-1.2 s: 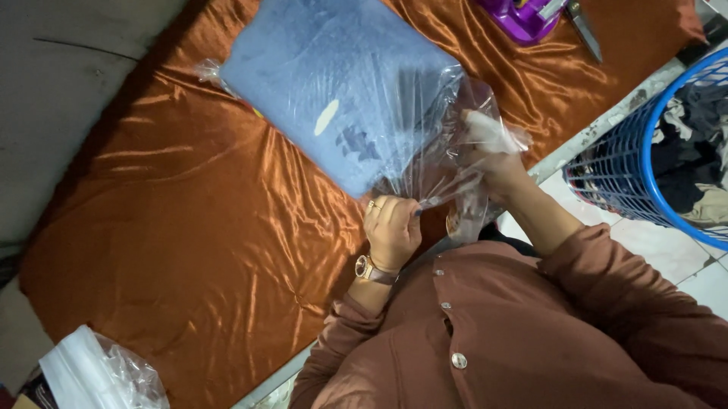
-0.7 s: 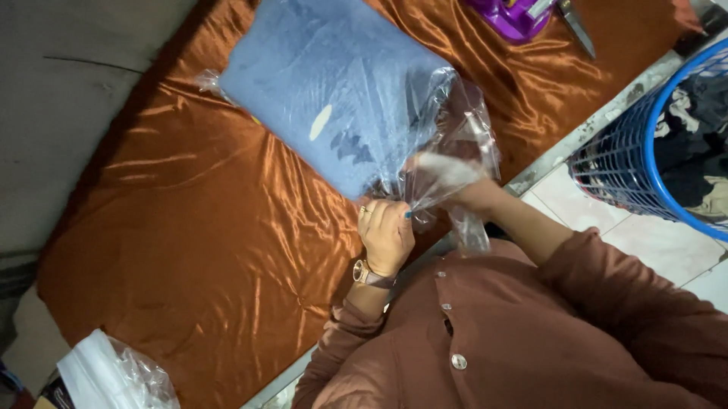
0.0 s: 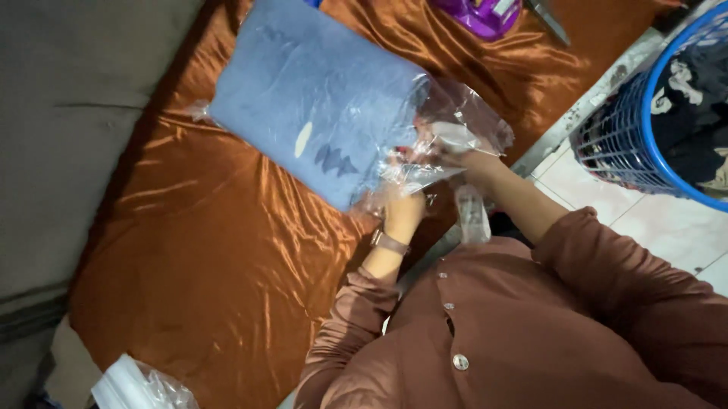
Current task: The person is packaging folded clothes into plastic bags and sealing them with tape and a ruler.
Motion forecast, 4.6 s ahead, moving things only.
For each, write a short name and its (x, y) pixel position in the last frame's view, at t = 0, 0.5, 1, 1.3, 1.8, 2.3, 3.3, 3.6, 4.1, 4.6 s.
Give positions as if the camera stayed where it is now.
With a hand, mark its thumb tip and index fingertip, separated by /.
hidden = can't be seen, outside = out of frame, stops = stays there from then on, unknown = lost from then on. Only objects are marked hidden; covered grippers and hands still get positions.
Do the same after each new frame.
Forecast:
clear plastic bag of folded blue clothes: (332, 109) (344, 104) (334, 107) (329, 109) (328, 110) (328, 106) (316, 69) (306, 71) (319, 89) (319, 82)
clear spray bottle with white nozzle: (468, 191) (461, 193) (455, 197) (447, 189) (477, 162) (497, 164) outside outside outside outside
left hand: (409, 178)/(392, 151) (411, 178)/(390, 143) (410, 187)/(385, 150) (402, 194)/(382, 168) (400, 199)/(378, 182) (407, 232)/(383, 208) (432, 86)/(401, 41) (427, 152)/(382, 119) (371, 182)/(327, 192) (351, 225)/(331, 214)
right hand: (451, 177)/(437, 161) (444, 146)/(435, 151) (424, 172)/(410, 157) (420, 180)/(413, 166) (405, 176)/(408, 182) (443, 190)/(435, 182) outside outside (484, 106)/(447, 35) (480, 92)/(484, 89)

